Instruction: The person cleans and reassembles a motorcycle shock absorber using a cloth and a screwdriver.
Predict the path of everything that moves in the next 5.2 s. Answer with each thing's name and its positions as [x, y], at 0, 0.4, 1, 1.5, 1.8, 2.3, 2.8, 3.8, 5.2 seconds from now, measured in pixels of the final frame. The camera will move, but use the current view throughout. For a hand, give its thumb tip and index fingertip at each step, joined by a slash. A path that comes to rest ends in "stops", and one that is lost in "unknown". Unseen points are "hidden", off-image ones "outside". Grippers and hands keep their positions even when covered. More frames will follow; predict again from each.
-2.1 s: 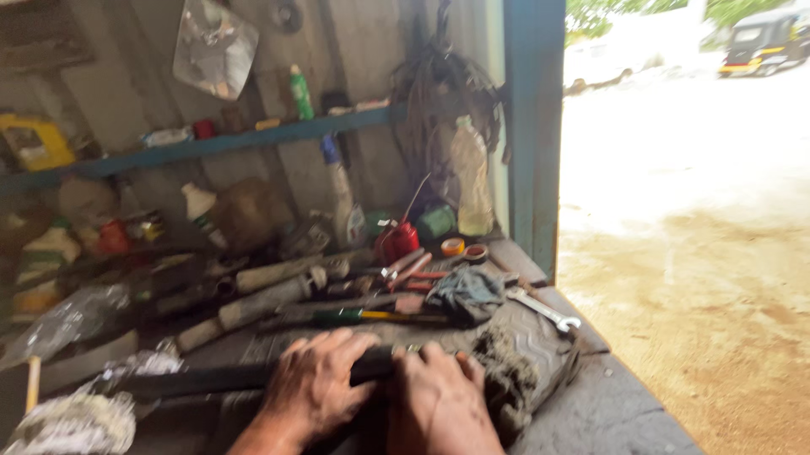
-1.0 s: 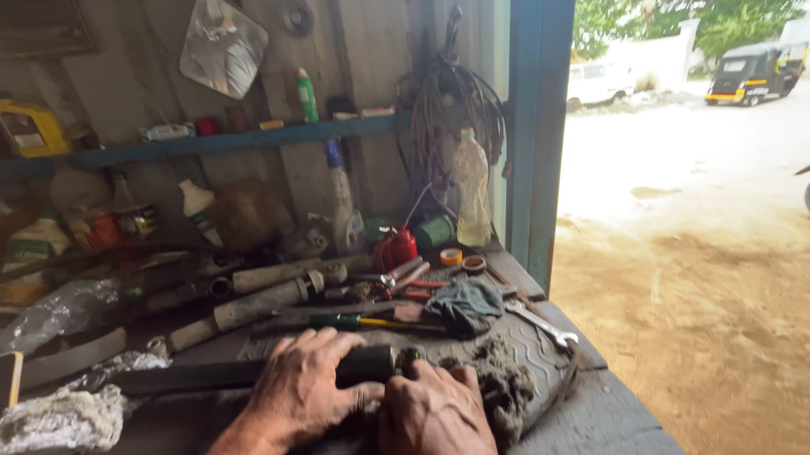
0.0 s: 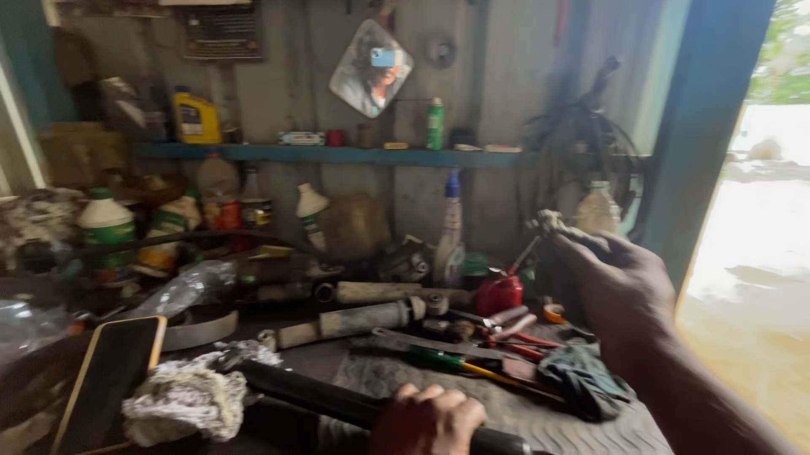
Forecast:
black shock absorber: [373, 413] [384, 411] [400, 428] [436, 413] [503, 419] [548, 431] stops
dark grey greasy rag: [557, 250] [476, 344] stops
white cotton rag: [187, 398] [187, 398] [187, 398] [187, 398] [214, 367] [397, 308] [601, 339] [379, 424] [524, 324]
left hand: [478, 433]/[471, 420] outside/[464, 419] [432, 383]/[413, 361] [247, 409]/[227, 347] [228, 423]/[221, 355] [357, 290]/[358, 273] [436, 311]/[479, 311] [368, 320]/[459, 300] [391, 316]/[539, 311]
right hand: [554, 250]/[549, 259] [570, 330]/[587, 313] [532, 367]/[542, 361] outside/[468, 399] outside/[546, 405] [604, 305]/[549, 305] [601, 309]/[564, 302] [369, 411]/[436, 334] [521, 326]/[529, 318]

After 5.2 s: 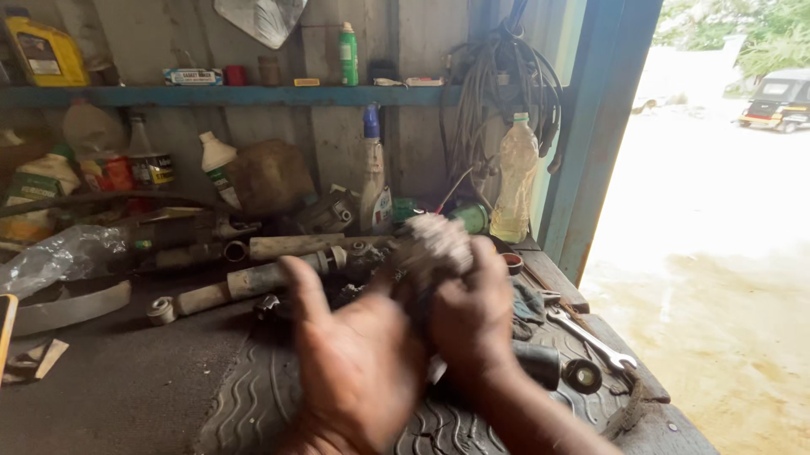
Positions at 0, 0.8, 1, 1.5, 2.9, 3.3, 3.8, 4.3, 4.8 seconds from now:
white cotton rag: [430, 259] [313, 328] [398, 268] [374, 279] [384, 297] [327, 275] [389, 284] [364, 293] [291, 264]
left hand: [278, 264]/[440, 242] [358, 289]/[445, 279] [371, 294]/[474, 282] [369, 281]/[447, 259] [394, 264]/[399, 271] [313, 266]/[337, 269] [379, 289]/[389, 272] [336, 262]/[363, 243] [300, 242]/[353, 226]
right hand: [431, 262]/[440, 254] [350, 356]/[343, 300] [427, 284]/[430, 253] [408, 264]/[405, 244] [442, 269]/[372, 313] [553, 229]/[435, 234] [495, 257]/[360, 260] [569, 233]/[438, 229] [335, 329]/[310, 269]

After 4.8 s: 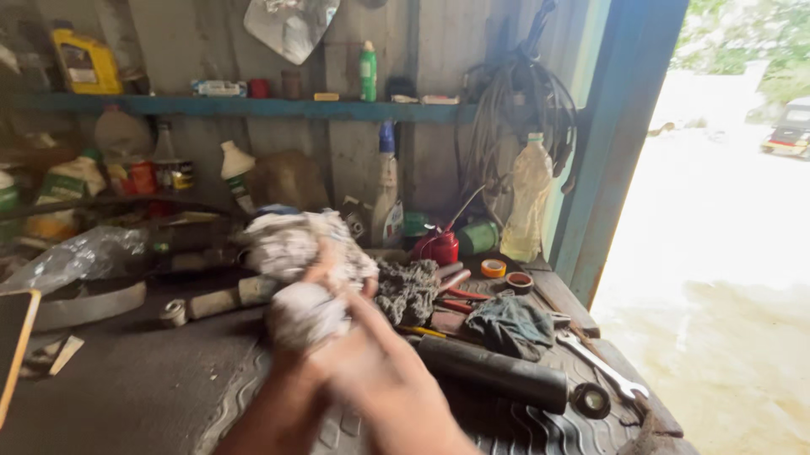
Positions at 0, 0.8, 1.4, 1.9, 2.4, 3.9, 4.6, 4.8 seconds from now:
black shock absorber: [437, 359] [403, 362] [403, 368] [418, 372] [422, 372] [413, 339] [394, 346] [390, 316]
white cotton rag: [306, 272] [423, 360] [412, 349] [531, 413] [557, 381] [555, 400] [579, 379] [579, 394]
left hand: [316, 250]/[368, 237] [390, 356]/[399, 342] [396, 354]/[410, 350] [403, 369]/[413, 351] [416, 365]/[423, 353] [443, 360]/[457, 321] [428, 359]/[444, 320] [439, 315]/[411, 280]
right hand: [350, 336]/[325, 277] [440, 409]/[434, 354] [413, 393]/[418, 341] outside/[531, 382] [553, 346]/[544, 369] [524, 355]/[521, 339] [588, 343]/[569, 319] [584, 341]/[549, 338]

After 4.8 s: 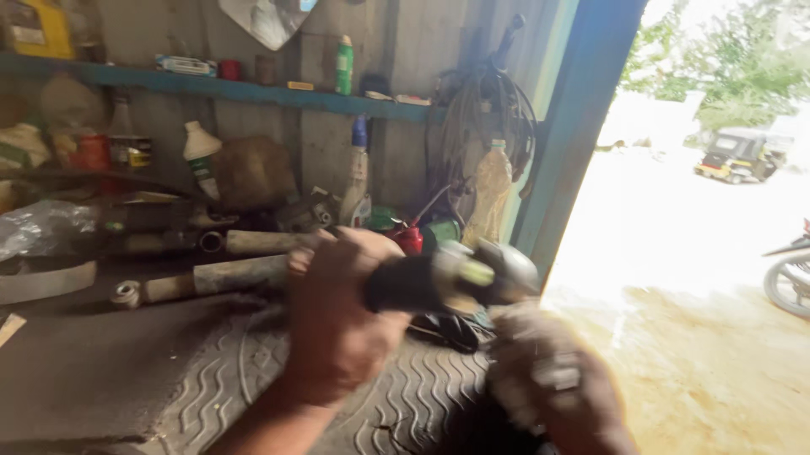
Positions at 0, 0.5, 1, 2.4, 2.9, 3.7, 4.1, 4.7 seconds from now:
black shock absorber: [380, 286] [336, 304] [344, 316] [388, 338] [378, 343] [349, 318] [378, 332] [360, 323]
white cotton rag: [538, 367] [555, 322] [519, 337] [336, 313] [517, 381] [518, 359] [246, 265] [470, 348]
left hand: [422, 289]/[399, 256] [298, 238]/[304, 241] [169, 219]/[247, 231] [239, 236]/[258, 251] [245, 259]/[281, 267] [174, 246]/[279, 254] [192, 251]/[271, 234] [177, 255]/[274, 258]
right hand: [544, 321]/[515, 317] [531, 322]/[540, 300] [481, 351]/[506, 302] [323, 363]/[342, 267] [527, 390]/[519, 343] [523, 337]/[536, 298] [217, 285]/[256, 232] [461, 364]/[482, 313]

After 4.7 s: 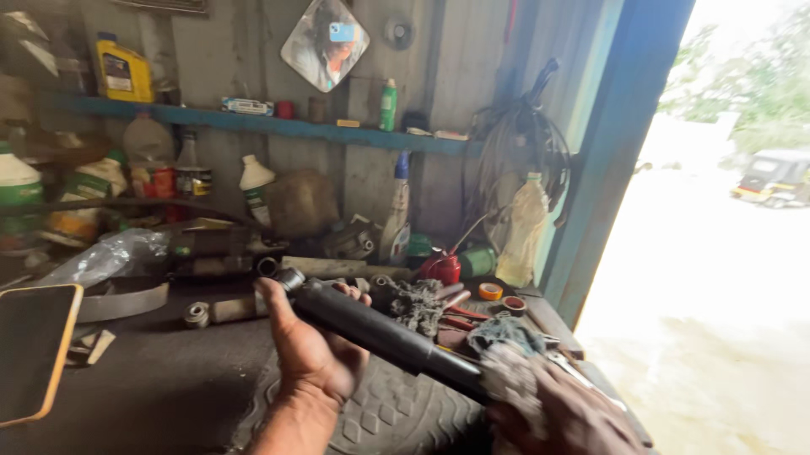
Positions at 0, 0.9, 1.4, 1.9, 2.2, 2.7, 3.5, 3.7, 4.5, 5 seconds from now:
black shock absorber: [411, 353] [415, 359] [428, 363] [436, 386] [426, 375] [436, 373] [442, 388] [438, 383] [458, 410] [417, 401]
white cotton rag: [513, 382] [596, 402] [293, 319] [410, 380] [531, 420] [613, 418] [373, 340] [486, 388] [646, 446] outside
left hand: [254, 283]/[334, 288] [253, 289]/[314, 282] [279, 287]/[314, 278] [287, 293]/[294, 304] [277, 288]/[296, 302] [266, 295]/[309, 290] [292, 295]/[331, 295] [288, 300]/[312, 298] [556, 440]/[533, 365] [507, 417]/[481, 411]
right hand: [504, 397]/[524, 347] [623, 373]/[597, 355] [281, 313]/[291, 270] [410, 372]/[417, 332] [538, 432]/[539, 387] [603, 385]/[584, 379] [368, 370]/[389, 328] [490, 431]/[500, 381] [720, 408]/[690, 388] [722, 379]/[697, 360]

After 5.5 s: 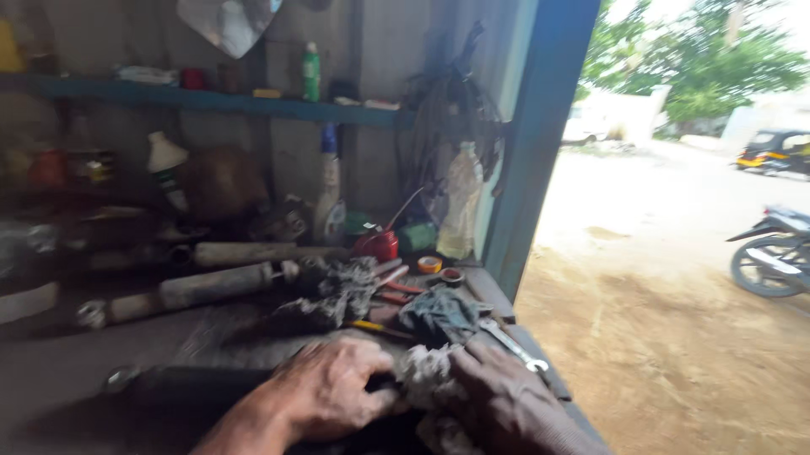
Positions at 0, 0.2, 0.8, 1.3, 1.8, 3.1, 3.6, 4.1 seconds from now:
black shock absorber: [297, 388] [290, 387] [275, 411] [271, 405] [264, 398] [260, 363] [250, 371] [260, 369]
white cotton rag: [430, 377] [432, 367] [599, 299] [453, 366] [533, 312] [550, 310] [430, 346] [487, 336]
left hand: [394, 397]/[395, 375] [404, 409]/[407, 376] [403, 417]/[380, 374] [391, 410]/[382, 386] [378, 407]/[367, 373] [358, 360]/[370, 318] [349, 346]/[366, 331] [369, 342]/[383, 328]
right hand: [448, 416]/[439, 379] [437, 376]/[440, 344] [638, 285]/[613, 258] [457, 369]/[455, 349] [515, 303]/[519, 299] [570, 291]/[547, 286] [433, 361]/[445, 310] [493, 315]/[481, 311]

